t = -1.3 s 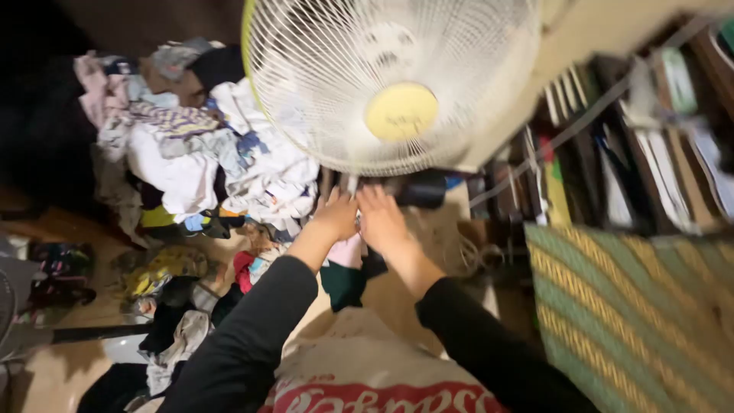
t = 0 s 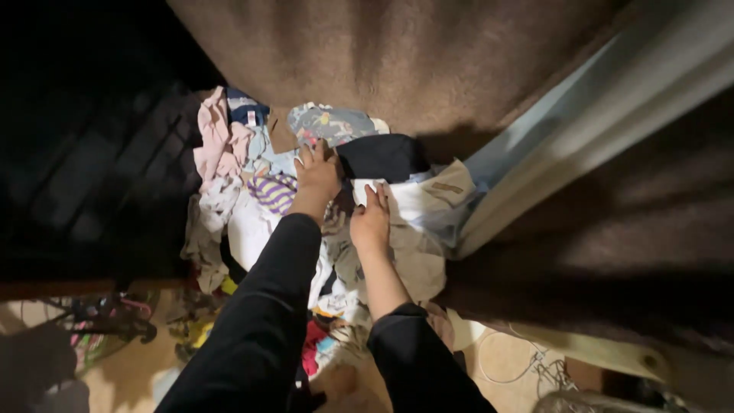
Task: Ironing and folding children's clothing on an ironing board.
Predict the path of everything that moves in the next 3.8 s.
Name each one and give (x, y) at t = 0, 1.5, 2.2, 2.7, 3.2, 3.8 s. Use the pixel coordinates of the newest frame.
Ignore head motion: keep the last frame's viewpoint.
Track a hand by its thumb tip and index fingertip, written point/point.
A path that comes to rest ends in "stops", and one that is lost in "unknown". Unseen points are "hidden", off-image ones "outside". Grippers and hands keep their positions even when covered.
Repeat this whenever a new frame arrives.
grey llama-print children's pants: (333, 124) (355, 226) (456, 343) outside outside outside
left hand: (335, 174)/(333, 148) (347, 158)/(350, 128) (371, 317)/(394, 291) outside outside outside
right hand: (363, 206)/(368, 184) (366, 186)/(382, 158) (605, 371)/(595, 368) outside outside unknown

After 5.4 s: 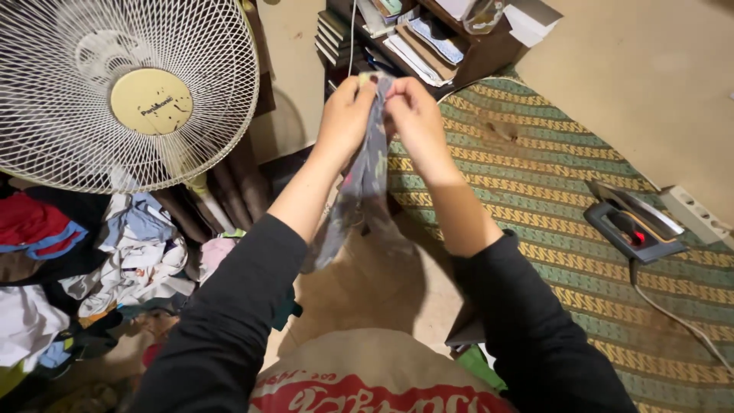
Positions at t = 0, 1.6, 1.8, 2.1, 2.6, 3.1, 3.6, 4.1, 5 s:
grey llama-print children's pants: (365, 178) (455, 116) (456, 155) (467, 183) (477, 252) (514, 259) (511, 242) (508, 241) (502, 242)
left hand: (375, 84)/(377, 89) (370, 202)/(366, 197) (339, 196)/(339, 189) (362, 134)/(362, 134) (439, 172)/(442, 162) (472, 179)/(494, 164) (519, 305)/(531, 301) (475, 226)/(479, 222) (381, 122)/(381, 113)

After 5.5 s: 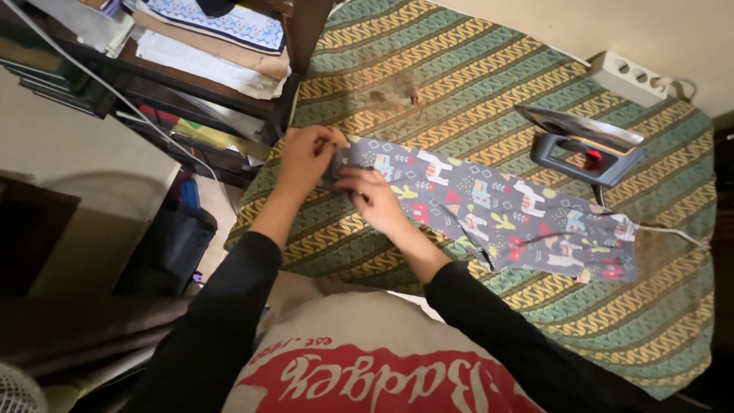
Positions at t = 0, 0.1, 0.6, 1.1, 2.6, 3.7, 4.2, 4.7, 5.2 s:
grey llama-print children's pants: (476, 209) (477, 210) (484, 209) (454, 193) (456, 193) (464, 195) (465, 205) (495, 206) (546, 197)
grey electric clothes iron: (586, 148) (586, 148) (586, 148) (586, 148) (549, 197) (529, 204) (496, 197) (466, 165) (460, 170)
left hand: (331, 146)/(327, 141) (328, 147)/(325, 140) (342, 168)/(336, 139) (484, 246)/(487, 242) (463, 236)/(465, 229) (452, 231)/(457, 227) (341, 162)/(331, 156) (360, 169)/(349, 169) (350, 169)/(342, 162)
right hand: (357, 199)/(337, 188) (369, 189)/(353, 176) (396, 192)/(387, 173) (544, 212)/(545, 198) (542, 183)/(561, 171) (522, 186)/(542, 180) (486, 177)/(507, 169) (458, 149)/(487, 143) (450, 156)/(470, 140)

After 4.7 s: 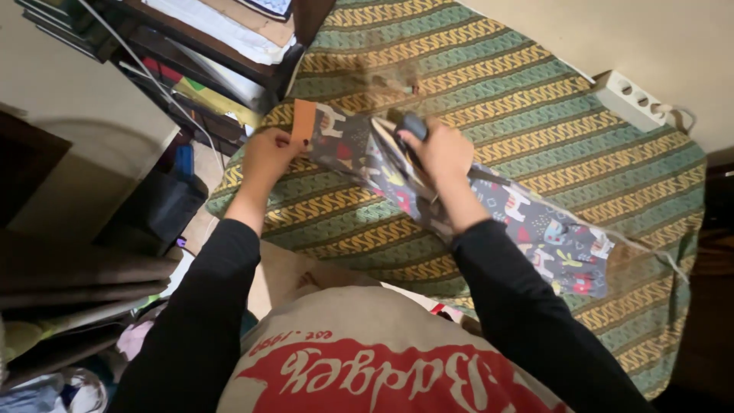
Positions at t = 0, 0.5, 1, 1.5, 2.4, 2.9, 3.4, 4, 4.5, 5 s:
grey llama-print children's pants: (424, 197) (471, 193) (472, 197) (472, 197) (472, 197) (472, 197) (400, 178) (466, 203) (499, 224) (481, 240)
grey electric clothes iron: (404, 153) (396, 156) (336, 147) (382, 142) (514, 218) (586, 246) (517, 228) (559, 225) (580, 209) (467, 193)
left hand: (301, 144)/(292, 143) (293, 143)/(287, 135) (267, 128)/(264, 121) (273, 140)/(270, 134) (435, 192)/(444, 182) (458, 213)/(464, 192) (308, 144)/(281, 147) (422, 118)/(411, 109) (439, 242)/(453, 221) (413, 236)/(407, 223)
right hand: (399, 136)/(431, 135) (389, 141)/(414, 129) (325, 138)/(348, 127) (373, 130)/(399, 115) (519, 191)/(537, 201) (597, 223)/(619, 240) (506, 231)/(517, 215) (562, 202)/(591, 210) (582, 195)/(609, 186) (456, 174)/(478, 163)

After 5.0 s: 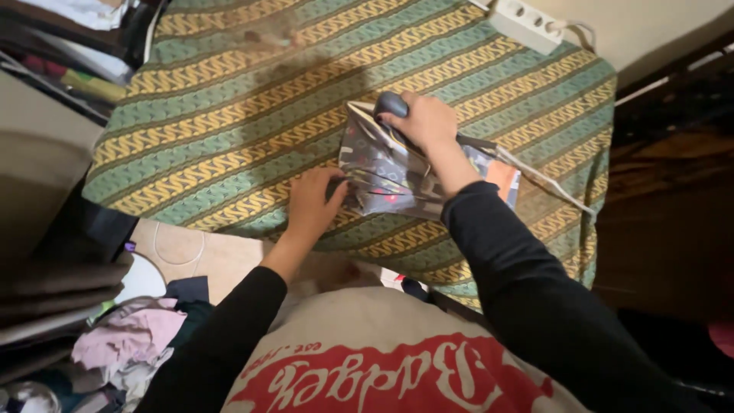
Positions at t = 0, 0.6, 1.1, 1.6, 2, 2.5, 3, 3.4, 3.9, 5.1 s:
grey llama-print children's pants: (413, 181) (436, 169) (425, 174) (425, 174) (425, 174) (415, 158) (411, 157) (326, 66) (332, 131) (350, 168)
grey electric clothes iron: (392, 135) (389, 150) (392, 141) (394, 151) (356, 153) (469, 158) (483, 168) (500, 170) (492, 164) (342, 132)
left hand: (346, 188)/(337, 175) (357, 173)/(355, 172) (358, 170)/(356, 159) (334, 185)/(341, 178) (298, 135)/(285, 123) (366, 141)/(342, 124) (361, 137)/(353, 137) outside (435, 165)/(426, 137) (276, 126)/(261, 126)
right hand: (381, 118)/(403, 105) (375, 136)/(400, 121) (380, 130)/(404, 117) (387, 140)/(402, 122) (346, 154)/(367, 136) (464, 133)/(490, 134) (484, 141)/(511, 147) (506, 140)/(531, 149) (495, 134)/(518, 140) (334, 123)/(354, 106)

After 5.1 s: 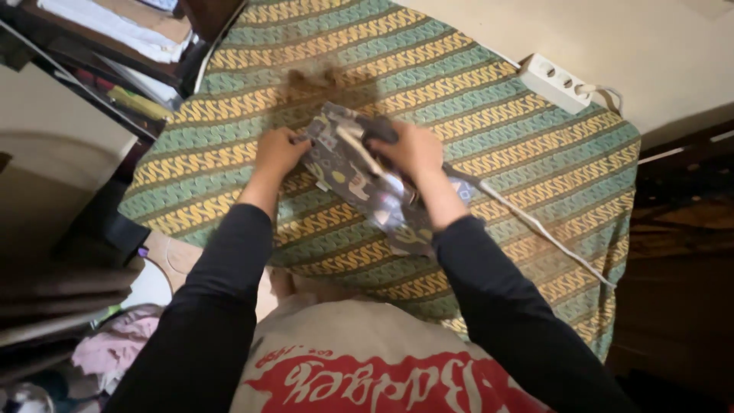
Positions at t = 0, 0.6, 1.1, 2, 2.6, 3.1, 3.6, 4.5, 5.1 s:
grey llama-print children's pants: (378, 189) (404, 166) (369, 156) (390, 170) (390, 170) (390, 170) (366, 188) (511, 281) outside
grey electric clothes iron: (376, 155) (328, 150) (377, 204) (341, 135) (405, 202) (463, 172) (495, 171) stops
left hand: (309, 143)/(294, 141) (268, 101)/(267, 104) (304, 127)/(299, 127) (270, 109)/(270, 103) (363, 140)/(369, 128) (387, 184)/(382, 149) (341, 156)/(327, 130) (425, 161)/(434, 163) outside
right hand: (368, 145)/(388, 131) (316, 143)/(339, 130) (371, 206)/(394, 192) (331, 117)/(356, 110) (403, 190)/(428, 187) (459, 163)/(484, 163) (430, 191)/(450, 176) (546, 287)/(566, 270) outside

